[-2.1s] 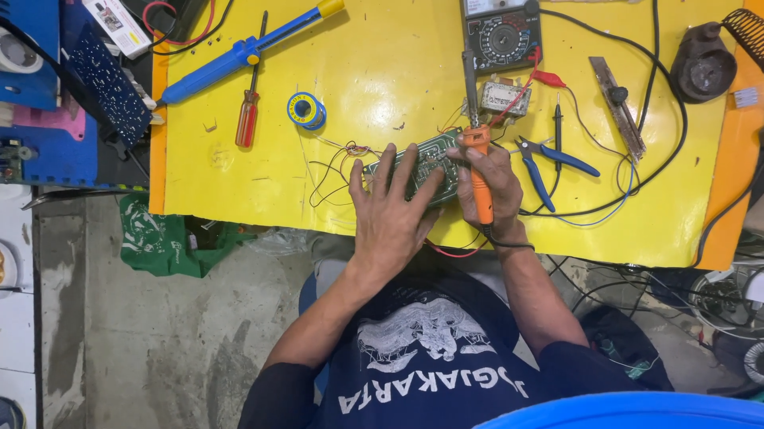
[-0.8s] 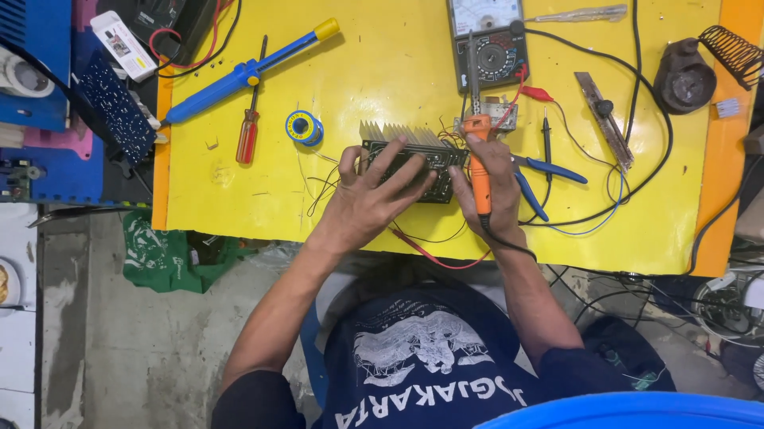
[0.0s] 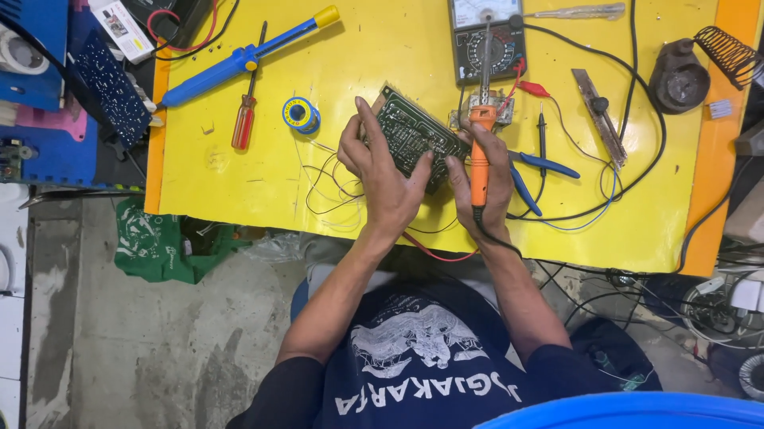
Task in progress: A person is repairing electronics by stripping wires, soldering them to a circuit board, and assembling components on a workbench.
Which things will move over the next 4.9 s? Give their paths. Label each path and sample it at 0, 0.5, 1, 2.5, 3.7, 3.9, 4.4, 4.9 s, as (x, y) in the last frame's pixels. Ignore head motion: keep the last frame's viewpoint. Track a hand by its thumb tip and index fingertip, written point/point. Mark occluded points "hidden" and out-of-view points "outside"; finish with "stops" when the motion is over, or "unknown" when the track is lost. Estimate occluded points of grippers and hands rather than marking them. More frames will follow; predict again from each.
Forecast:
green circuit board with heatsinks: (414, 136) (412, 125) (412, 119) stops
orange soldering iron: (481, 138) (479, 136) (479, 135) (481, 145) (505, 203) stops
left hand: (431, 153)/(363, 97) (427, 144)/(366, 82) (426, 139)/(344, 91) (428, 143)/(349, 92) (440, 144)/(376, 91) stops
right hand: (449, 156)/(475, 125) (449, 154)/(474, 124) (449, 152)/(473, 122) (452, 156)/(475, 132) (495, 208)/(503, 189) (495, 209)/(500, 192) (495, 212)/(497, 197) (495, 211)/(495, 196)

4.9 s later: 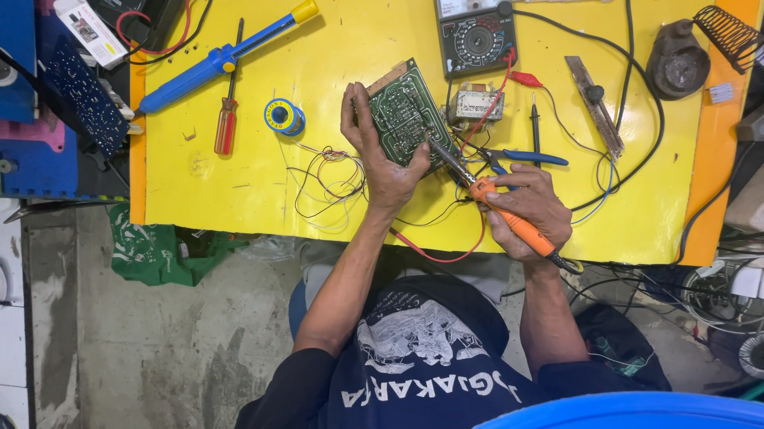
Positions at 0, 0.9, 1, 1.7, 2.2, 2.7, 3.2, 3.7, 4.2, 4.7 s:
orange soldering iron: (499, 204) (513, 201) (510, 200) (485, 164) (471, 136) (484, 165) (507, 204) stops
left hand: (431, 143)/(361, 89) (425, 142)/(358, 85) (426, 139)/(357, 82) (429, 144)/(358, 87) (414, 145)/(397, 117) (419, 153)/(428, 144) (422, 157)/(431, 147) stops
right hand: (489, 210)/(489, 194) (501, 210)/(505, 196) (501, 208)/(504, 194) (461, 178)/(474, 154) (447, 155)/(461, 127) (456, 183)/(473, 157) (500, 214)/(497, 197) stops

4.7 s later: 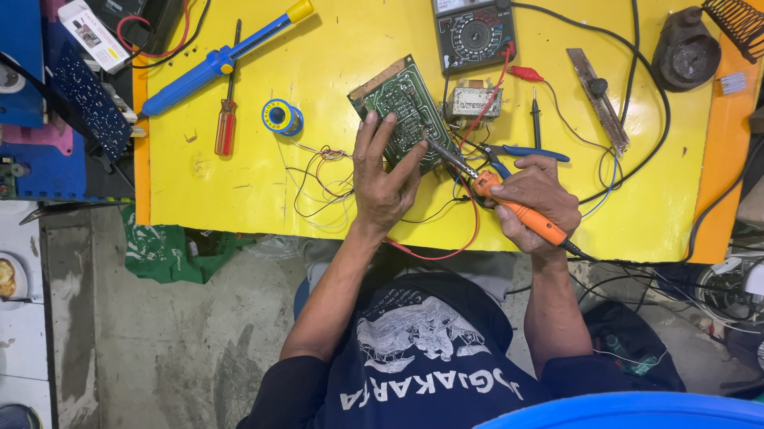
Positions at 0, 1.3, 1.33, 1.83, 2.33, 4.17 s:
orange soldering iron: (504, 197) (502, 196) (502, 196) (513, 196) (565, 203) outside
left hand: (419, 155)/(426, 144) (419, 154)/(427, 144) (419, 154)/(427, 144) (418, 155)/(427, 145) (406, 145)/(420, 133) (418, 149)/(426, 138)
right hand: (497, 205)/(493, 190) (498, 203)/(494, 187) (499, 204)/(494, 187) (510, 205)/(504, 188) (555, 213)/(553, 194) outside

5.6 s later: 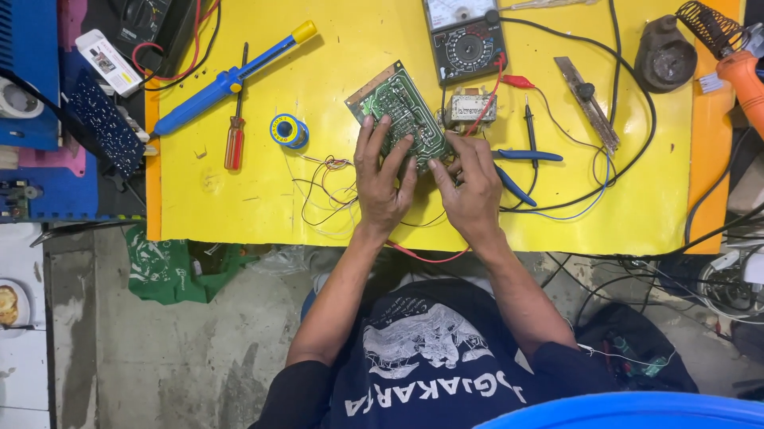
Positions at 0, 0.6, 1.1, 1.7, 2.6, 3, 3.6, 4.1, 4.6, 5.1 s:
green circuit board with heatsinks: (399, 118) (397, 127) (390, 134) (385, 134) (386, 111) (387, 110) (389, 106) (382, 108) (378, 122) (378, 122)
red multimeter test lead: (461, 253) (461, 253) (461, 253) (461, 253) (461, 253) (461, 253) (461, 253) (461, 253) (461, 253) (488, 207)
left hand: (414, 159)/(414, 139) (420, 171)/(408, 152) (376, 127)/(350, 93) (361, 127)/(340, 96) (346, 89)/(339, 81) (348, 89)/(339, 81) (347, 88)/(340, 81) (339, 92)/(332, 82) (342, 106)/(331, 89) (344, 111)/(335, 93)
right hand: (433, 159)/(447, 132) (438, 156)/(444, 133) (434, 153)/(430, 129) (430, 175)/(444, 142) (407, 170)/(423, 163) (418, 167)/(428, 156) (414, 148)/(434, 153) (426, 190)/(437, 187) (499, 158)/(500, 147) (513, 101)/(517, 80)

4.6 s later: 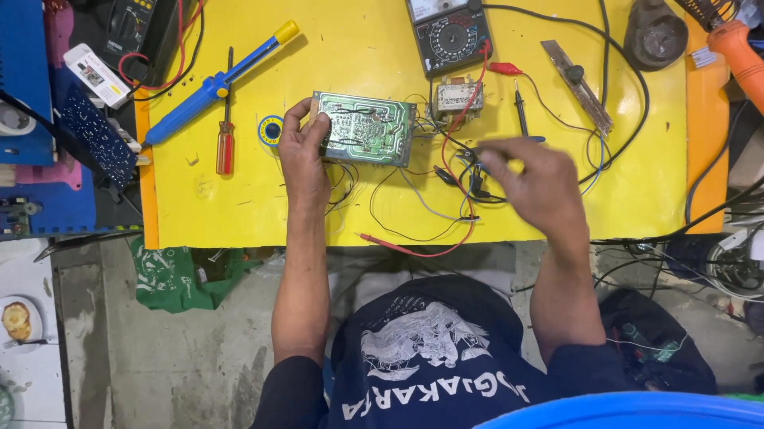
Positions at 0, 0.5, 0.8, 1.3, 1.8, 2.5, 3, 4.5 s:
small metal transformer: (458, 98) (458, 98) (458, 98) (459, 97) (469, 101) (470, 99) (485, 101) (485, 101)
red multimeter test lead: (472, 212) (473, 208) (498, 204) (498, 214) stops
left hand: (323, 116)/(313, 100) (326, 121)/(316, 104) (340, 120)/(308, 92) (423, 128)/(407, 94) (408, 93)/(396, 97) (417, 99)/(409, 104) (424, 89)/(432, 87) (425, 34)/(426, 42)
right hand: (479, 159)/(480, 147) (494, 100)/(494, 79) (536, 107)/(536, 91) (460, 124)/(465, 68) (459, 117)/(472, 80) (459, 116)/(470, 80) (531, 146)/(540, 138) (401, 156)/(422, 154)

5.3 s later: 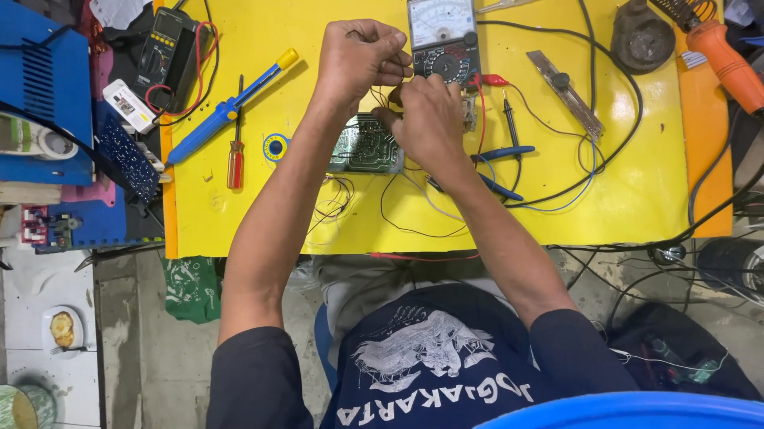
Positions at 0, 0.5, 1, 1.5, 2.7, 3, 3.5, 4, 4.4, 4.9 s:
green circuit board with heatsinks: (362, 143) (361, 142) (367, 119) (370, 145) (366, 191) (365, 188) (361, 181) (364, 185) stops
small metal transformer: (463, 112) (463, 112) (463, 112) (463, 112) (463, 112) (446, 156) (458, 153) stops
left hand: (401, 38)/(403, 45) (361, 189)/(362, 102) (354, 163)/(374, 85) (378, 165)/(395, 159) (363, 228)/(358, 167) (366, 226)/(374, 186) (351, 204)/(372, 205) (358, 211)/(375, 214) stops
right hand: (378, 114)/(399, 106) (384, 95)/(397, 108) (408, 66)/(411, 64) (431, 143)/(424, 137) (432, 219)/(430, 202) (450, 184)/(451, 129) (445, 181)/(470, 127) (411, 218)/(417, 212) (406, 219)/(405, 215) (417, 206)/(414, 210)

